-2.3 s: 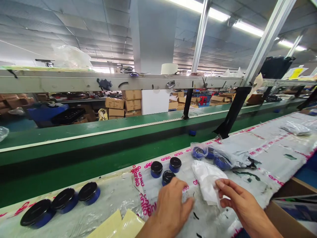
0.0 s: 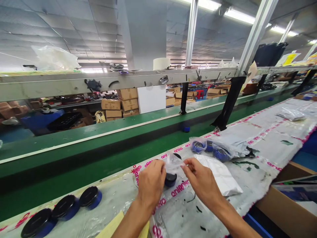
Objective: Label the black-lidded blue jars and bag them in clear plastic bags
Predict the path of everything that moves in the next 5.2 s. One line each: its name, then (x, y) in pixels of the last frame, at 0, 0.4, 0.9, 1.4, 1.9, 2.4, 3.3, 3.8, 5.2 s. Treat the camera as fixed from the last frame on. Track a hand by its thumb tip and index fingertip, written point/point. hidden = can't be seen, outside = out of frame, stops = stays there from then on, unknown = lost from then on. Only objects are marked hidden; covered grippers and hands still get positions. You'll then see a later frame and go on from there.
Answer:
black-lidded blue jar: (170, 179) (170, 179) (170, 179) (172, 176) (177, 180) (178, 175) (179, 180) (188, 180) (186, 180)
clear plastic bag: (173, 165) (170, 166) (170, 172) (171, 174) (175, 175) (177, 176) (179, 178) (185, 179) (185, 182)
left hand: (161, 167)/(165, 168) (160, 168)/(164, 169) (160, 178)/(164, 181) (160, 183)/(164, 186) (167, 177)/(168, 181) (163, 174)/(170, 171) (182, 190)/(179, 176) (188, 185)/(185, 173) (186, 191)/(184, 171)
right hand: (183, 166)/(183, 167) (179, 169)/(175, 169) (182, 176)/(177, 177) (184, 184)/(179, 186) (186, 171)/(184, 175) (189, 173)/(183, 166) (180, 183)/(180, 176) (187, 171)/(183, 170) (209, 142)/(212, 142)

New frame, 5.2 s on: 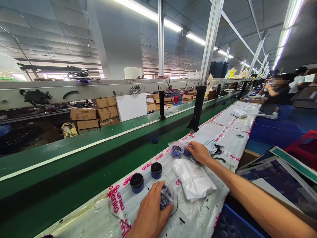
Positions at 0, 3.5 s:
left hand: (169, 207)/(166, 183) (165, 209)/(159, 182)
right hand: (187, 147)/(189, 146) (175, 141)/(179, 144)

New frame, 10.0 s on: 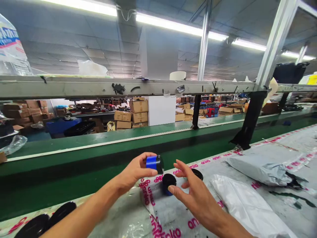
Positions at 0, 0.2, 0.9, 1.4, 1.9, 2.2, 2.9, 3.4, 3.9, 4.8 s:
black-lidded blue jar: (155, 164) (165, 185) (189, 234) (187, 234) (181, 237) stops
left hand: (158, 173)/(157, 158) (166, 202)/(169, 177) outside/(189, 212) outside/(160, 225) outside outside outside outside outside outside/(135, 228)
right hand: (172, 186)/(174, 164) (175, 202)/(174, 171) outside/(184, 212) (188, 213)/(183, 203) (189, 192)/(194, 212) (201, 206)/(197, 195) outside outside outside outside

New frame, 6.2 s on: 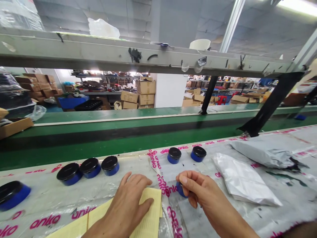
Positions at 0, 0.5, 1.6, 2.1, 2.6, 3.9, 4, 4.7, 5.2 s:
black-lidded blue jar: (181, 189) (181, 189) (192, 189) (188, 186) stops
yellow label sheet: (150, 214) (146, 193) stops
left hand: (147, 199)/(154, 187) (161, 199)/(164, 176) (188, 196)/(186, 183) (186, 196)/(185, 181) (188, 195)/(186, 182) (187, 196)/(188, 182) stops
right hand: (180, 174)/(180, 185) (195, 169)/(194, 168) (194, 176)/(198, 166) (204, 176)/(202, 176) (197, 184)/(195, 192) (196, 185)/(194, 196) (197, 185)/(193, 194) (196, 186)/(191, 191) (194, 185)/(191, 193)

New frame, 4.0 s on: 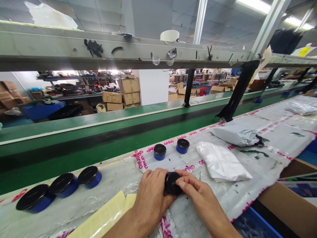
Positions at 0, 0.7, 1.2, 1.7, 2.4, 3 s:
right hand: (179, 180)/(177, 190) (179, 182)/(175, 187) (177, 181)/(176, 189) (178, 181)/(176, 189) (178, 178)/(177, 179) (177, 173)/(173, 171)

